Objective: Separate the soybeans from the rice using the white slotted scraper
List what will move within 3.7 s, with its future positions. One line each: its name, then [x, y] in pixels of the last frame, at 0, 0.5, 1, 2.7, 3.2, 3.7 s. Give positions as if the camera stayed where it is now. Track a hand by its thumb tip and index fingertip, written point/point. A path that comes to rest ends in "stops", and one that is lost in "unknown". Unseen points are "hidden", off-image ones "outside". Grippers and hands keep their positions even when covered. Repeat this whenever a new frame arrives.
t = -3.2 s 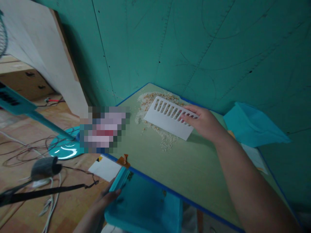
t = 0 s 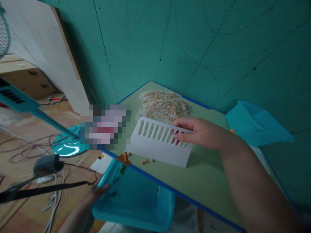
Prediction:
white slotted scraper: [161, 142] [164, 148] [168, 160] hidden [176, 141] [172, 141]
right hand: [174, 139]/[169, 136] [178, 143]/[176, 142] [183, 157]/[178, 154] unknown

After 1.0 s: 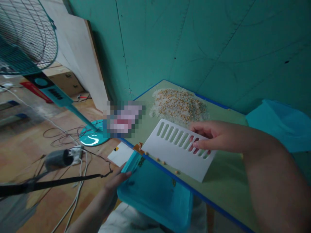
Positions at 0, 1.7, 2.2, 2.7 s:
white slotted scraper: [179, 150] hidden [188, 133] [184, 133]

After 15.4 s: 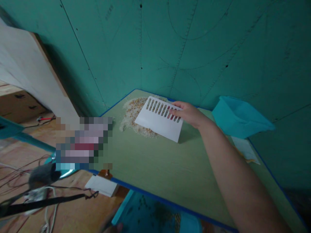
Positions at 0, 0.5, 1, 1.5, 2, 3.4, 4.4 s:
white slotted scraper: [160, 119] [159, 121] [156, 123] [158, 121] [155, 123] [149, 128] [144, 137]
shallow blue plastic tray: hidden hidden hidden [146, 216] [149, 217] [144, 216] [131, 205]
right hand: [169, 111]/[167, 109] [167, 113]/[164, 111] [163, 116]/[161, 114] [166, 113]/[163, 111] [163, 115]/[161, 114] [158, 120]/[155, 117] [152, 127]/[149, 124]

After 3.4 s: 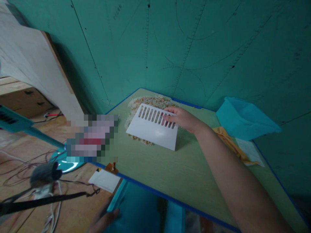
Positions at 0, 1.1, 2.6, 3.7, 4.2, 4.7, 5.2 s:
white slotted scraper: [153, 126] [149, 135] [150, 153] [152, 158] [164, 152] [173, 154] [176, 164]
shallow blue plastic tray: [146, 211] [134, 201] hidden [129, 206] [159, 213] [156, 217] [158, 221]
left hand: [116, 202]/[117, 191] [102, 194]/[102, 194] unknown
right hand: [162, 119]/[160, 116] [157, 125]/[154, 122] [160, 142]/[163, 141] [163, 144]/[164, 144] [172, 140]/[171, 142] [180, 140]/[177, 143] [184, 150]/[185, 152]

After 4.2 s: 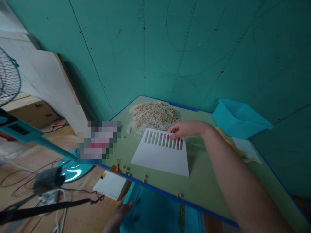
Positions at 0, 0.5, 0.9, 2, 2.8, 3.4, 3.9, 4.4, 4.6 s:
white slotted scraper: [162, 152] [172, 153] [175, 163] [170, 172] [163, 183] [162, 186] [164, 186] [142, 164] [140, 166]
shallow blue plastic tray: [162, 212] [158, 215] [160, 218] [157, 219] [158, 217] [163, 226] [157, 226] [131, 219] [126, 224]
left hand: [132, 198]/[134, 189] [127, 200]/[132, 191] [132, 198]/[137, 188] [132, 191]/[135, 182] [134, 193]/[138, 186] [135, 200]/[143, 187] [129, 201]/[138, 191] [99, 204]/[107, 202] [94, 206]/[105, 201]
right hand: [169, 140]/[169, 142] [177, 141]/[174, 144] [181, 150]/[182, 151] [186, 171]/[192, 171] [186, 192]/[192, 201] [186, 197]/[195, 212] [179, 198]/[191, 205] [153, 170]/[164, 174] [151, 178]/[161, 179]

